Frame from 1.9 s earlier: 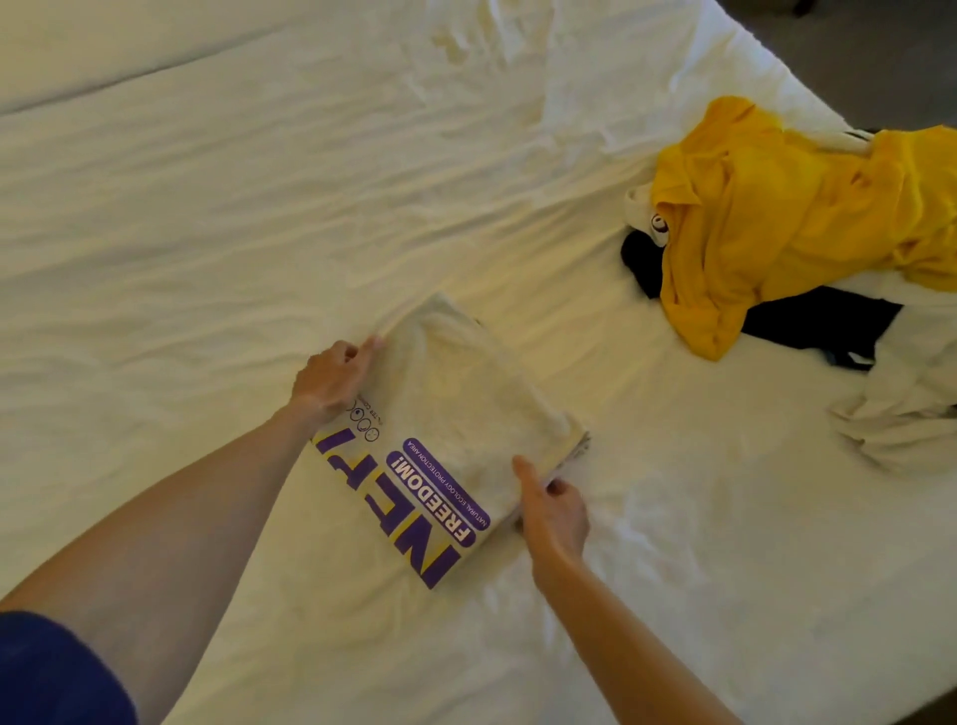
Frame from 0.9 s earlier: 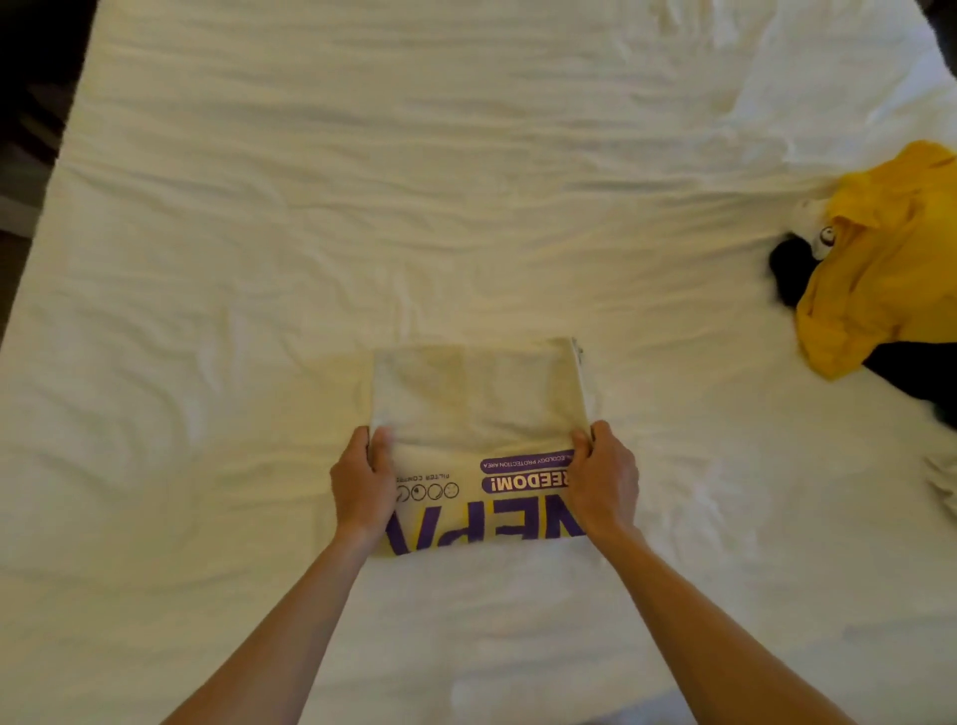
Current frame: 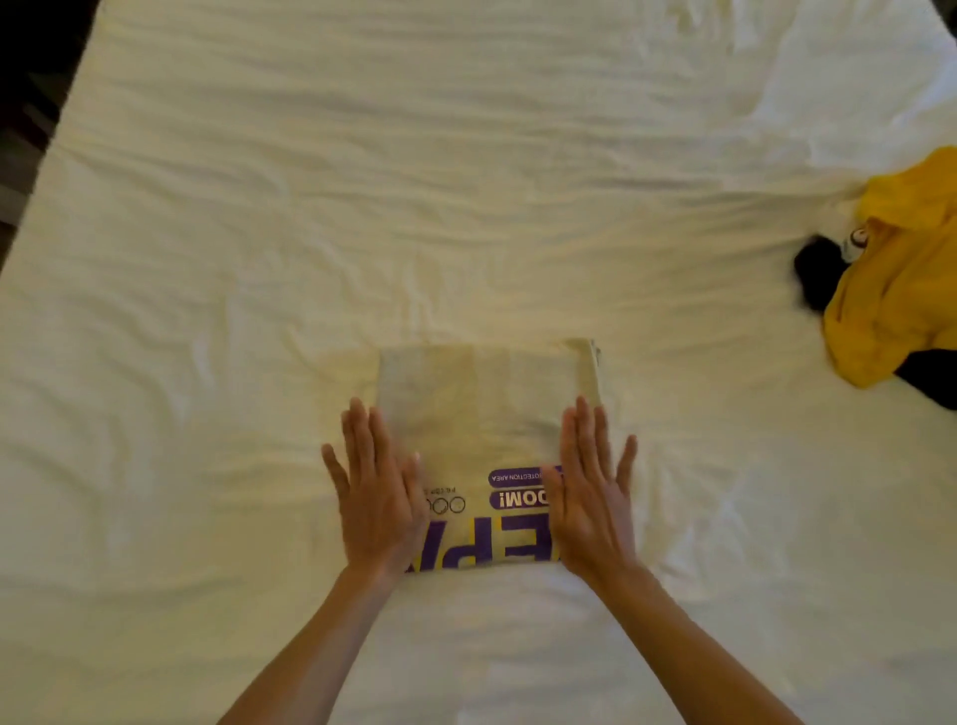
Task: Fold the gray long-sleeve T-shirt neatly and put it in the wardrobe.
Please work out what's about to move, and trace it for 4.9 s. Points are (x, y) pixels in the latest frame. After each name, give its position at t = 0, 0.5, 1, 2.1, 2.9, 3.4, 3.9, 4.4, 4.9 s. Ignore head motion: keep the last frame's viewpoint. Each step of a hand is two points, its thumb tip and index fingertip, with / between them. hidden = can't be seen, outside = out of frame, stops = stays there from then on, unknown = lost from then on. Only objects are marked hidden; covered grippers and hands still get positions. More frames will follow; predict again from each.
gray long-sleeve T-shirt with purple print: (487, 453) (497, 452) (496, 454) (677, 421) (533, 448) (522, 453) (519, 461) stops
left hand: (408, 450)/(368, 411) (436, 381)/(409, 335) (399, 427)/(389, 394) (694, 290)/(708, 302) (390, 397)/(411, 386) (414, 476)/(420, 492) (409, 426)/(412, 454) (491, 467)/(461, 423) (416, 419)/(401, 445)
right hand: (553, 461)/(575, 408) (564, 401)/(587, 350) (637, 444)/(622, 442) (764, 417)/(769, 417) (439, 529)/(429, 501) (605, 482)/(605, 507) (611, 417)/(617, 437) (527, 497)/(531, 441) (616, 430)/(626, 438)

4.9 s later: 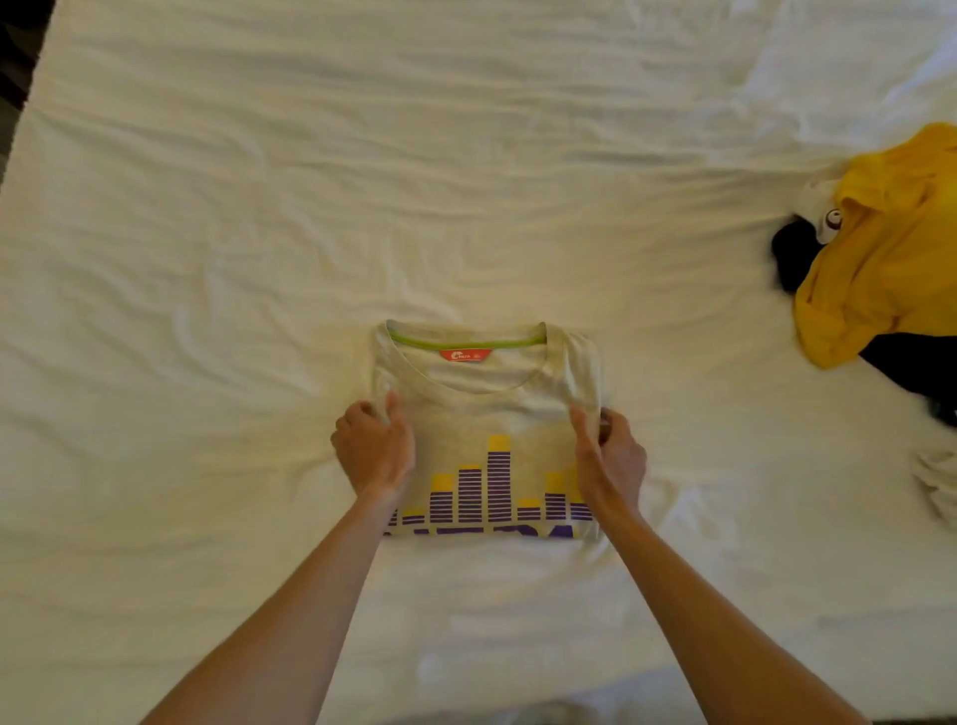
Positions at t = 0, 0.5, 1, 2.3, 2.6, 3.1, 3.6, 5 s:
gray long-sleeve T-shirt with purple print: (487, 433) (487, 433) outside hidden hidden hidden hidden hidden
left hand: (387, 391)/(375, 415) (422, 403)/(416, 396) unknown
right hand: (577, 405)/(592, 412) (565, 396)/(567, 400) outside unknown

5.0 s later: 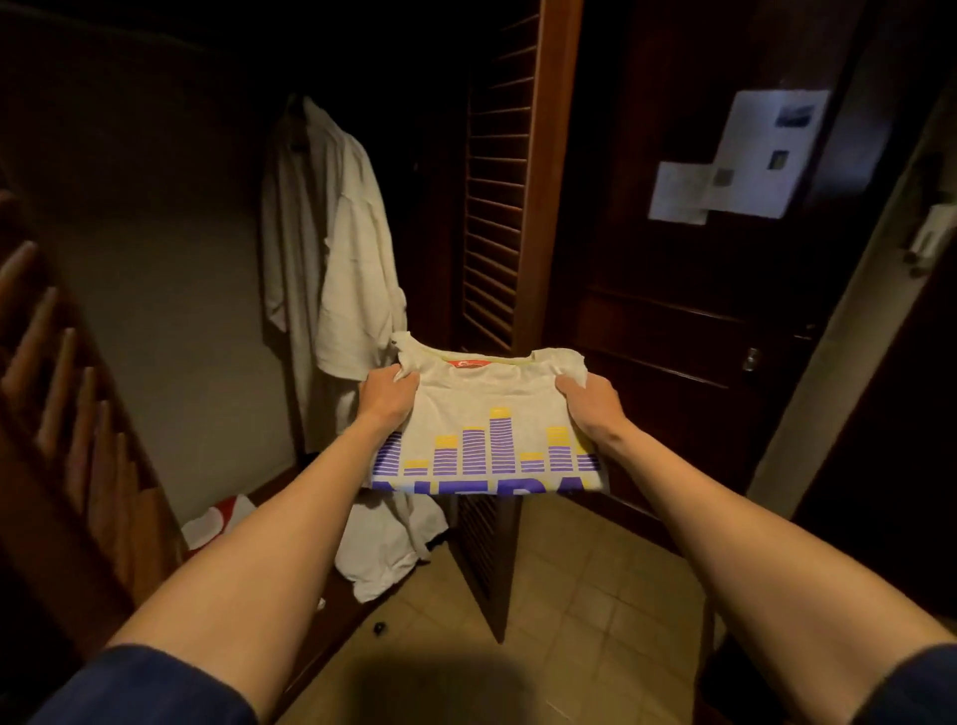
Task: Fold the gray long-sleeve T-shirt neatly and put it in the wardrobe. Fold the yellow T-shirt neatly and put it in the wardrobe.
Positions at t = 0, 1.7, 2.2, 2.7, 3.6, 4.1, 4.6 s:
gray long-sleeve T-shirt with purple print: (486, 423) (229, 516) (216, 538) stops
left hand: (413, 373)/(417, 384) (186, 515)/(184, 539) (172, 552)/(164, 565) (165, 578)/(156, 589) (192, 567)/(167, 574) (180, 570)/(166, 582) (186, 440)/(180, 455)
right hand: (559, 380)/(556, 388) (247, 484)/(254, 491) (236, 507)/(244, 510) (245, 517)/(253, 521) (229, 545)/(226, 528) unknown

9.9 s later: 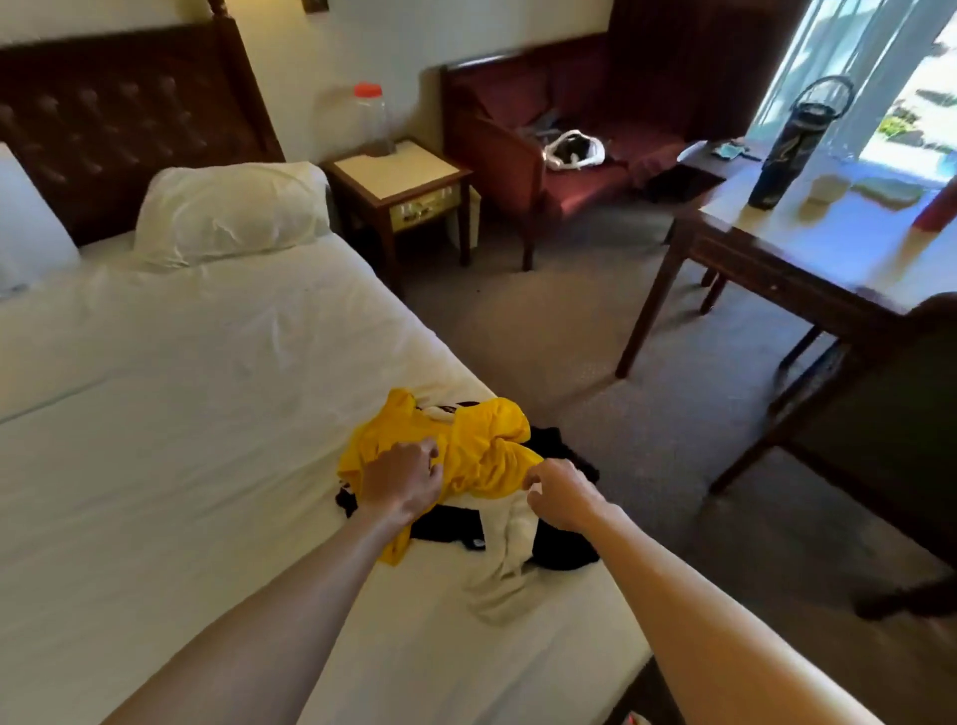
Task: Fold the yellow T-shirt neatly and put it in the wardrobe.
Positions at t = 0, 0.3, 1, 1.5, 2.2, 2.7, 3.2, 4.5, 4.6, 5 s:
yellow T-shirt: (441, 448) (442, 449) (418, 429) (53, 201) outside outside outside outside outside outside
left hand: (441, 458)/(438, 454) (449, 469)/(434, 453) (371, 395)/(376, 396) outside unknown
right hand: (530, 493)/(521, 487) (497, 455)/(492, 443) (453, 379)/(444, 386) outside unknown

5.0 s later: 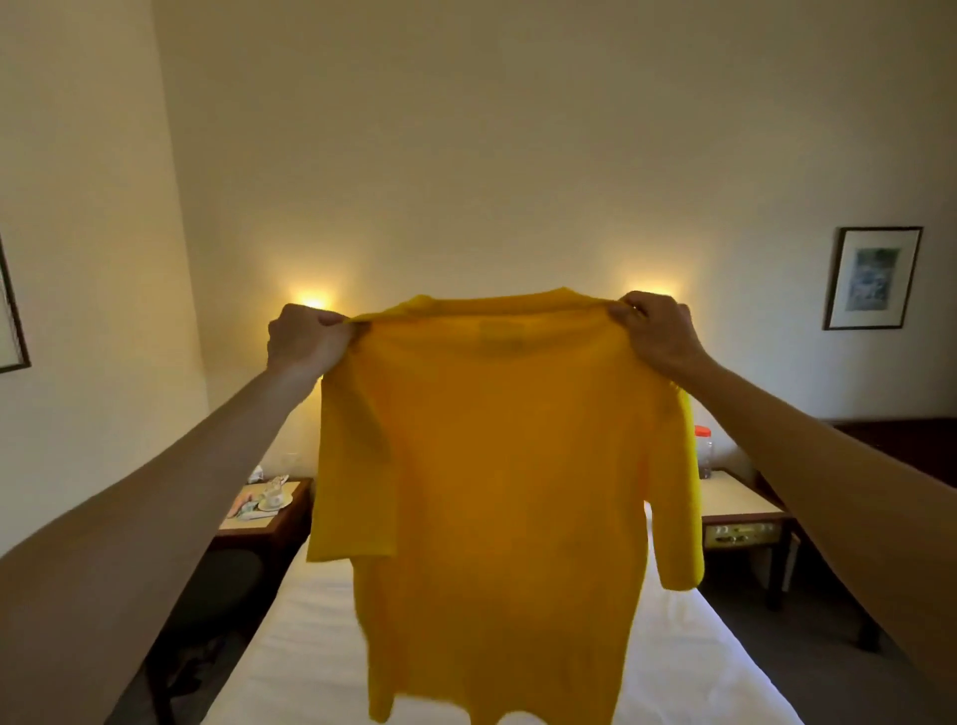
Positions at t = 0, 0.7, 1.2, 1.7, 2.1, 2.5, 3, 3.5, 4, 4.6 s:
yellow T-shirt: (501, 501) (489, 580) (416, 632) outside outside outside outside outside outside outside
left hand: (363, 321)/(347, 324) (342, 401)/(344, 399) (360, 423)/(345, 416) (589, 629)/(588, 623) outside outside outside outside outside outside
right hand: (612, 305)/(610, 318) (580, 374)/(583, 396) (511, 577)/(495, 592) outside outside outside outside outside outside outside

